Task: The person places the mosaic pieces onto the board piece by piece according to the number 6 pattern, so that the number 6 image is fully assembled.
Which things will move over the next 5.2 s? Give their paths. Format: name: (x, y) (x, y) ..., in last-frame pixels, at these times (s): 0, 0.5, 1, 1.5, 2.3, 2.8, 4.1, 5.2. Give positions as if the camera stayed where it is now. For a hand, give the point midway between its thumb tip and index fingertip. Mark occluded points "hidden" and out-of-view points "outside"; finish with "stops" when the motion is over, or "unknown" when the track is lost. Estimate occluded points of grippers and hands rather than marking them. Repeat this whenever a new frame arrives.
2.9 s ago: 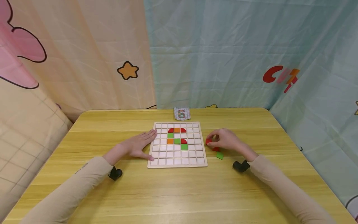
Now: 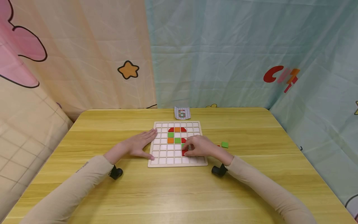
green square mosaic piece: (225, 144) (225, 144) hidden hidden (225, 144) (225, 145) (212, 140) (188, 146)
right hand: (182, 154) (186, 151) (199, 145) (213, 141) (225, 145) (225, 146) (211, 142) (186, 148)

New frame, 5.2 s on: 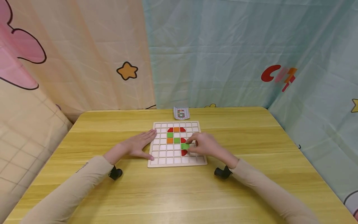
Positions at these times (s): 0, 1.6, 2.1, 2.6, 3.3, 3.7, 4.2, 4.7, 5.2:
green square mosaic piece: (187, 146) (177, 152) stops
right hand: (185, 148) (176, 155) (176, 155) (179, 150) (199, 143) (210, 143) (214, 146) (212, 145) (209, 146)

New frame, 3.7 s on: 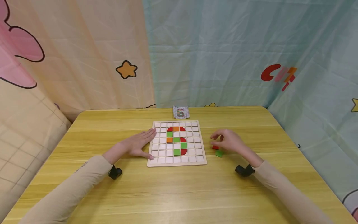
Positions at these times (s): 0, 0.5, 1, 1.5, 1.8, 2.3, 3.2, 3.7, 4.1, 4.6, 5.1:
red quarter-circle mosaic piece: (215, 147) (215, 147) (213, 145) (212, 144) (212, 144) (210, 144) (197, 142) (185, 144) (178, 146) (170, 150) (170, 151)
right hand: (210, 142) (214, 145) (212, 145) (209, 146) (210, 146) (209, 147) (196, 145) (184, 147) (176, 149) (170, 153) (169, 154)

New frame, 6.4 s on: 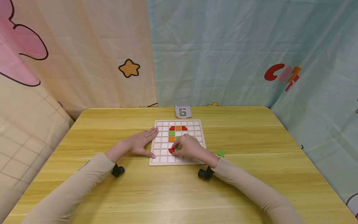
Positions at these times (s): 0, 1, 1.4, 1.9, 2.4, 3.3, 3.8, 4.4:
green square mosaic piece: (221, 153) (221, 153) (221, 153) (221, 153) (221, 152) (221, 151) (214, 147) (200, 142)
right hand: (171, 153) (193, 143) (207, 142) (218, 149) (219, 154) (221, 154) (213, 148) (199, 144)

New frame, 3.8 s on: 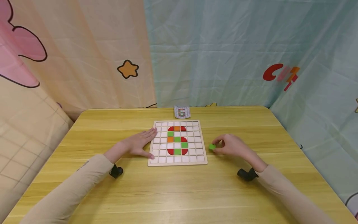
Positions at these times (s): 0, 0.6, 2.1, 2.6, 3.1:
green square mosaic piece: (213, 147) (198, 142) (171, 144) stops
right hand: (212, 149) (197, 145) (170, 146) stops

